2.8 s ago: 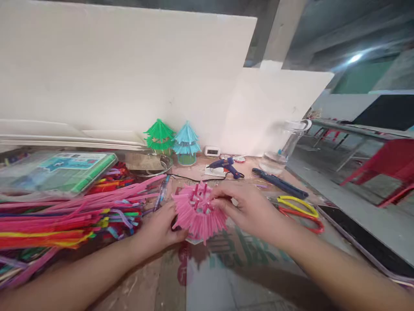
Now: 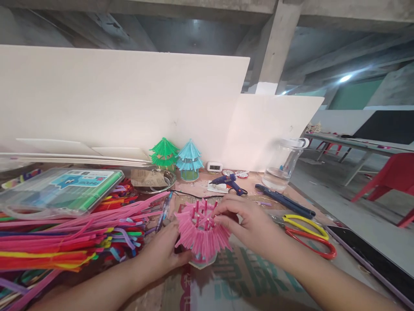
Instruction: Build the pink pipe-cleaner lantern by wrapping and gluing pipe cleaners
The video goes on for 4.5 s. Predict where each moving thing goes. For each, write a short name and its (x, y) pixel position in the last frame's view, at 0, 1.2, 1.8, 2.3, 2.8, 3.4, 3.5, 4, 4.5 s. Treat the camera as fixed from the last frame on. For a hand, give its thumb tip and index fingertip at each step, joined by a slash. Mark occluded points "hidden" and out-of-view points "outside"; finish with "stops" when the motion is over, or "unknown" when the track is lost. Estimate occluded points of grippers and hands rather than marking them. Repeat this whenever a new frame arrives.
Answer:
pink pipe-cleaner lantern: (203, 232) (204, 232) (203, 227) (211, 233) (214, 235) (217, 238) (217, 237) (178, 168) (176, 169)
left hand: (188, 249)/(192, 234) (190, 246)/(193, 232) (184, 237)/(186, 235) (185, 238)/(191, 241) unknown
right hand: (214, 215)/(210, 223) (212, 216)/(207, 220) (225, 195)/(221, 199) (222, 199)/(219, 201) (223, 201)/(219, 203) (224, 202)/(219, 203) (224, 201)/(219, 203) (224, 200)/(220, 201) (239, 184)/(239, 188)

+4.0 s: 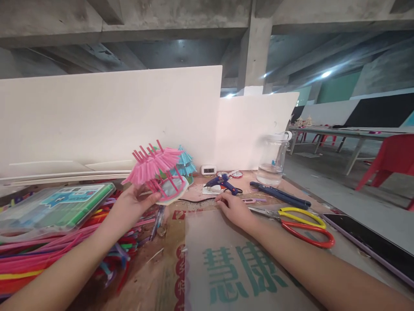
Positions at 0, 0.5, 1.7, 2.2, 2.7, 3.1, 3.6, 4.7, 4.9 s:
pink pipe-cleaner lantern: (158, 172) (157, 172) hidden (199, 220) (192, 223) stops
short pink pipe-cleaner piece: hidden hidden hidden hidden hidden (194, 199) (199, 207) (173, 188) (181, 194)
right hand: (219, 202)/(215, 203) (231, 184)/(232, 188) (204, 202)/(200, 204) (199, 186)/(199, 183) (218, 174)/(218, 182) (188, 196)/(195, 198) (193, 207)/(194, 208) (229, 191)/(227, 182) (224, 193)/(221, 189)

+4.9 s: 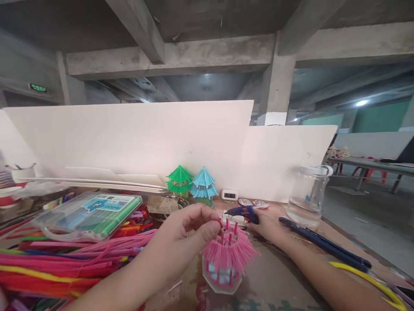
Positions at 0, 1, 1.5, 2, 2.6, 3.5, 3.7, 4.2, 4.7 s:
blue hot glue gun: (245, 213) (306, 210) (303, 234) (303, 240) (301, 238) (299, 238) (293, 243) (272, 203) (245, 209)
short pink pipe-cleaner piece: (220, 221) (223, 225) (225, 226) (226, 227) (228, 230) (225, 228) (221, 222) (204, 198) (206, 203)
left hand: (227, 225)/(220, 229) (223, 228)/(222, 229) (226, 230)/(227, 233) (224, 230)/(227, 231) (226, 231)/(230, 234) (224, 228)/(226, 232) (220, 223)/(220, 230) (207, 203)/(202, 200) (205, 207)/(201, 206)
right hand: (249, 223)/(246, 218) (290, 216)/(283, 231) (296, 249)/(295, 270) (285, 253)/(295, 271) (281, 251)/(284, 265) (287, 255)/(282, 262) (285, 261)/(286, 278) (265, 207)/(263, 215) (246, 214)/(247, 210)

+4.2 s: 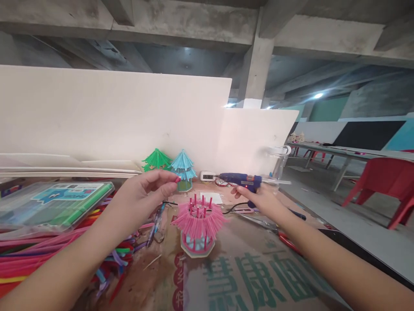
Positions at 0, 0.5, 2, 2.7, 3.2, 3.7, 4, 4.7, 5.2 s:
pink pipe-cleaner lantern: (199, 225) (199, 225) (199, 225) (199, 225) (203, 223) (203, 231) (203, 237) stops
blue hot glue gun: (241, 181) (220, 189) hidden hidden (222, 189) stops
short pink pipe-cleaner piece: (178, 180) (180, 184) (202, 215) (214, 198) (220, 200) (222, 227) (222, 228) (218, 229) (216, 229)
left hand: (180, 184)/(177, 181) (178, 187)/(175, 187) (189, 216)/(207, 214) (179, 257)/(177, 265) (197, 244)/(198, 228) unknown
right hand: (235, 184)/(234, 192) (220, 193)/(221, 190) (200, 216)/(200, 212) (214, 195)/(210, 199) (218, 197)/(220, 202) (222, 218)/(226, 228) (224, 223)/(227, 233) (217, 226)/(219, 232) (216, 225)/(218, 233)

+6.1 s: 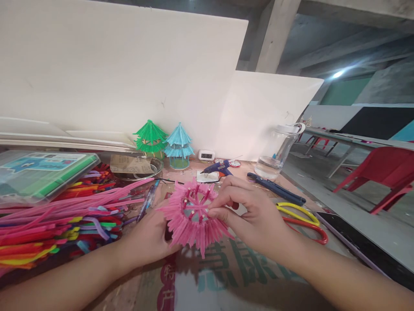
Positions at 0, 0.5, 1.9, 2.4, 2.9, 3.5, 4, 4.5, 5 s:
left hand: (184, 233)/(188, 231) (179, 235)/(184, 230) (178, 228)/(182, 217) (179, 226)/(186, 214) (178, 226)/(186, 215) (180, 226)/(187, 214) (181, 225)/(188, 214) (182, 225)/(190, 215) (183, 226)/(184, 219)
right hand: (208, 206)/(210, 216) (210, 201)/(204, 201) (216, 185)/(210, 186) (208, 194)/(209, 196) (212, 191)/(208, 197) (216, 185)/(214, 191) (214, 195)/(213, 194) (214, 193)/(213, 195) (215, 191)/(214, 196)

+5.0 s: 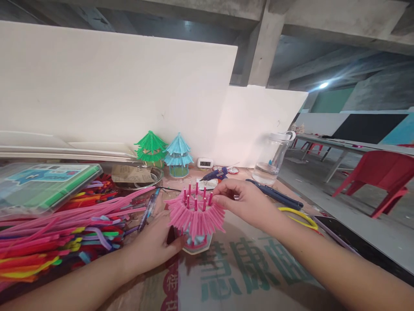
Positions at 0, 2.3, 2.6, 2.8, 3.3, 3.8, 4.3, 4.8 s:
right hand: (215, 198)/(215, 203) (215, 195)/(203, 192) (215, 195)/(201, 192) (215, 199)/(197, 197) (214, 199)/(195, 195) (212, 205)/(192, 200) (217, 198)/(199, 201) (208, 201)/(202, 204)

